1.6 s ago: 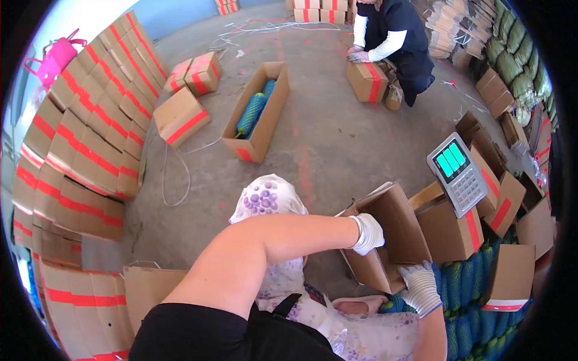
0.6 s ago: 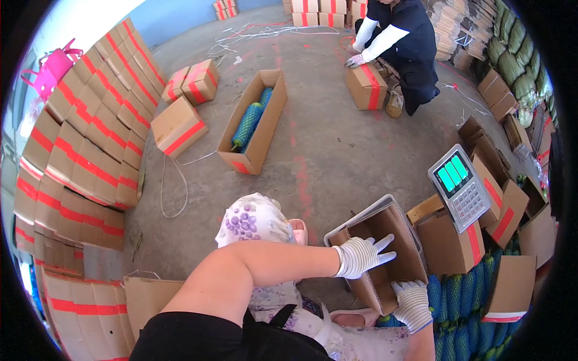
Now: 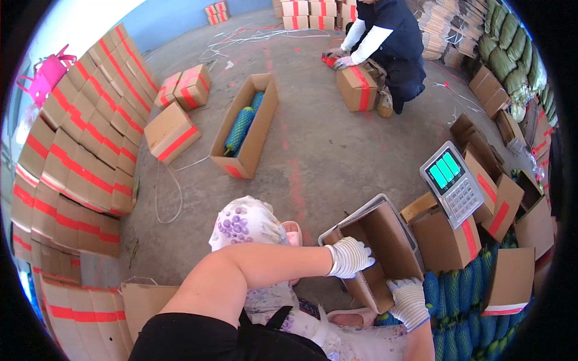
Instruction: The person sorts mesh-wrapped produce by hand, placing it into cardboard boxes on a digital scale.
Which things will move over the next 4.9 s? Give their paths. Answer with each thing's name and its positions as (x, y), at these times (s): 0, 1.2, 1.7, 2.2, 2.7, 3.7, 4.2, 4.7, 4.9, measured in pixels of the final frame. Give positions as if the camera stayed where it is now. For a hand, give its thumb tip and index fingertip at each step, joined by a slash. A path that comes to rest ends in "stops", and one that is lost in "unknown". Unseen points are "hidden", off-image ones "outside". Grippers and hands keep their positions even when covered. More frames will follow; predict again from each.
open cardboard box with red tape: (372, 255) (374, 256) (373, 255) (374, 255) (366, 246) (383, 241) (375, 241) stops
left hand: (350, 275)/(367, 260) (350, 273)/(369, 260) (351, 271)/(370, 259) (351, 273)/(372, 261) (357, 271)/(370, 265) (368, 277)/(390, 262) (366, 279)/(397, 260) (376, 281)/(400, 256) (378, 281)/(400, 256)
right hand: (385, 306)/(390, 285) (389, 305)/(389, 286) (392, 302)/(390, 287) (394, 309)/(394, 287) (437, 312)/(449, 299) (454, 355)/(463, 351) (442, 333)/(449, 332) (457, 349)/(472, 339) (453, 353)/(467, 342)

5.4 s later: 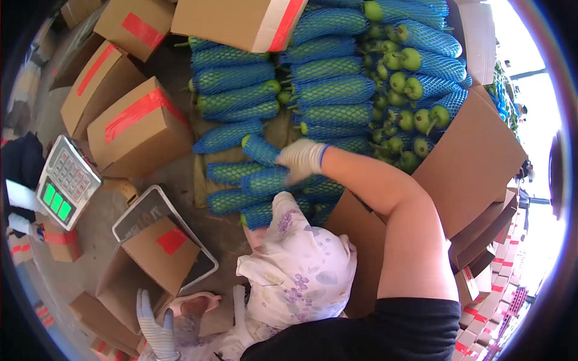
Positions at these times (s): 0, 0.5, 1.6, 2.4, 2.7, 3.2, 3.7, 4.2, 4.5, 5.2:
open cardboard box with red tape: (149, 269) (149, 274) (150, 273) (150, 273) (150, 273) (150, 273) (150, 273) (155, 284) (155, 288) (160, 296)
empty cardboard box with red tape: (238, 20) (238, 20) (238, 20) (238, 20) (238, 20) (238, 20) (238, 20) (211, 147) stops
green gourd in blue mesh: (278, 179) (282, 191) (282, 191) (282, 191) (282, 191) hidden hidden hidden hidden hidden
green gourd in blue mesh: (334, 90) (329, 98) (107, 322) (103, 308) (118, 289) (170, 295) hidden hidden hidden hidden
green gourd in blue mesh: (327, 69) (327, 69) (321, 71) (288, 122) (182, 253) (117, 312) (131, 308) (160, 284) (160, 286) (161, 291)
left hand: (165, 315)/(142, 292) (172, 316)/(144, 294) (95, 336)/(91, 302) (118, 324)/(94, 299) (129, 310)/(110, 280) (161, 292)/(161, 273) (170, 306)/(175, 292) (153, 297)/(136, 270) (149, 291)/(136, 268) (153, 299)/(144, 287)
right hand: (291, 185)/(288, 168) (346, 114)/(346, 79) (328, 77)/(336, 59) (311, 138)/(297, 100) (205, 307)/(174, 219) (137, 327)/(111, 294) (143, 309)/(135, 298) (230, 156)/(232, 143) (254, 72)/(254, 68) (255, 66)/(250, 45)

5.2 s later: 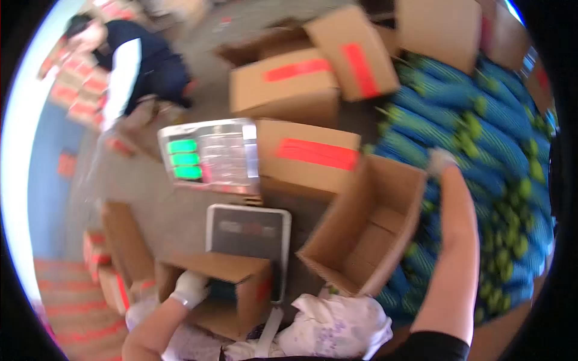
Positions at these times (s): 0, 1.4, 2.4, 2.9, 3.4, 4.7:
open cardboard box with red tape: (217, 291) (207, 300) (217, 290) (220, 285) (223, 285) (218, 282)
empty cardboard box with red tape: (366, 224) (366, 224) (366, 224) (366, 224) (366, 224) (372, 243)
green gourd in blue mesh: (417, 155) (206, 303) (221, 300) (213, 307) (213, 308) (213, 293)
green gourd in blue mesh: (424, 135) (424, 135) (424, 135) (419, 129) (412, 119) hidden
left hand: (209, 288)/(208, 274) (171, 289)/(170, 275) (218, 282)/(216, 274) (226, 285)/(232, 274) (229, 282)/(235, 271) (217, 275)/(227, 269)
right hand: (426, 178)/(431, 154) (220, 319)/(228, 292) (419, 160)/(425, 142) (412, 135)/(418, 112) (407, 133)/(415, 107) (371, 277)/(362, 267)

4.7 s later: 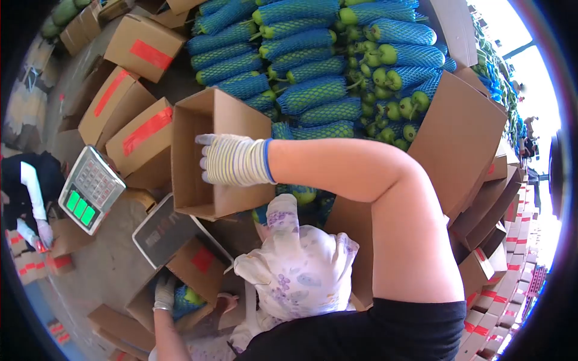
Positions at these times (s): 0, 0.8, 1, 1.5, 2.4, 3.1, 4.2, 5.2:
open cardboard box with red tape: (179, 287) (176, 280) (176, 281) (178, 289) (181, 293) (181, 294) (175, 283) (186, 301)
empty cardboard box with red tape: (221, 153) (486, 31) (476, 55) (462, 60) (462, 60) (462, 60) hidden hidden
green gourd in blue mesh: (185, 300) (185, 290) (186, 290) (187, 297) (191, 311) (191, 315) hidden (195, 302)
green gourd in blue mesh: hidden (228, 93) (228, 93) (228, 93) (233, 117) (240, 137) stops
green gourd in blue mesh: hidden hidden hidden hidden hidden hidden (217, 14) (91, 252)
left hand: (172, 282)/(175, 272) (168, 272)/(171, 265) (171, 273)/(168, 269) (170, 276)/(168, 271) (174, 284)/(175, 278) (175, 286)/(173, 279) (171, 267)/(165, 262) (175, 283)/(176, 285)
right hand: (228, 174)/(216, 172) (486, 60)/(485, 48) (466, 79)/(464, 69) (242, 122)/(238, 106) (216, 123)/(230, 111) (217, 99)/(216, 84) (208, 19)/(199, 14) (102, 270)/(83, 204)

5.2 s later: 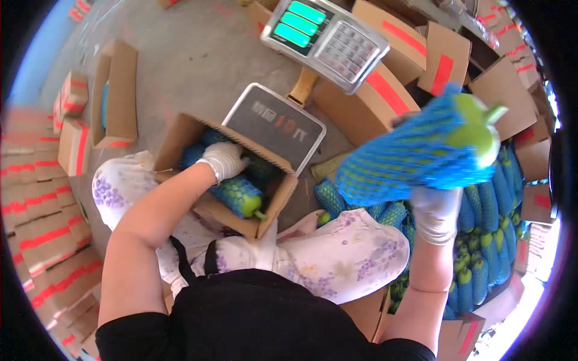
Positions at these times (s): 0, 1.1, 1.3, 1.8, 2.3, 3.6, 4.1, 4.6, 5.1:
open cardboard box with red tape: (226, 176) (240, 155) (246, 155) (255, 153) (250, 151) (236, 159) stops
green gourd in blue mesh: (230, 188) (221, 175) (221, 175) (221, 175) (223, 163) (239, 165) (395, 166) (400, 178) (369, 190)
green gourd in blue mesh: (415, 153) (205, 146) (222, 149) (257, 147) (243, 146) (243, 146) (259, 154) (247, 155) (128, 135)
left hand: (245, 159)/(236, 156) (206, 172)/(208, 158) (206, 145)/(199, 132) (233, 149)/(234, 122) (263, 201)/(273, 193) (165, 96)/(190, 65) (249, 169)/(276, 143) (230, 168)/(244, 131) (96, 108)/(137, 96)
right hand: (420, 192)/(426, 113) (279, 142)/(292, 125) (308, 165)/(338, 154) (299, 175)/(312, 175) (297, 174)/(313, 172) (259, 189)/(288, 127) (429, 170)/(396, 138) (434, 184)/(401, 152) (371, 190)/(393, 178)

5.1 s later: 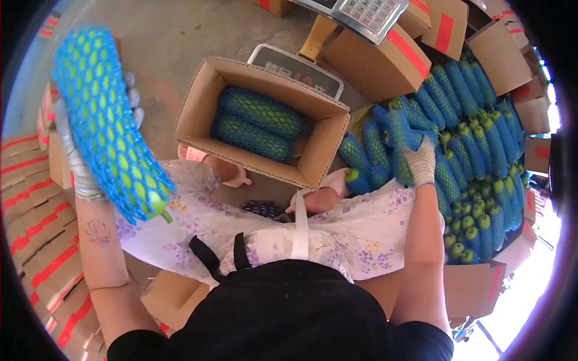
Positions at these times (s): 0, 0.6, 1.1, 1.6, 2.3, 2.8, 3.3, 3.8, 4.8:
green gourd in blue mesh: (253, 138) (282, 146) (295, 145) (269, 134) (263, 128) (391, 107) (374, 142) stops
green gourd in blue mesh: (113, 126) (196, 135) (199, 128) (208, 135) (196, 127) (200, 124) (316, 91) (298, 144) (284, 139)
green gourd in blue mesh: hidden hidden hidden hidden hidden hidden (441, 185) (430, 188) (422, 145)
left hand: (58, 99)/(119, 66) (182, 115)/(217, 100) (183, 106)/(223, 87) (186, 118)/(231, 100) (170, 95)/(212, 101) (179, 95)/(218, 100) (298, 144)/(326, 60) (284, 169)/(307, 115) (263, 154)/(277, 119)
right hand: (402, 144)/(420, 130) (316, 148)/(319, 150) (308, 159)/(306, 159) (282, 132)/(286, 119) (228, 128)/(222, 110) (508, 116)/(480, 76) (453, 167)/(454, 164) (426, 187)/(431, 171) (450, 187)/(428, 146)

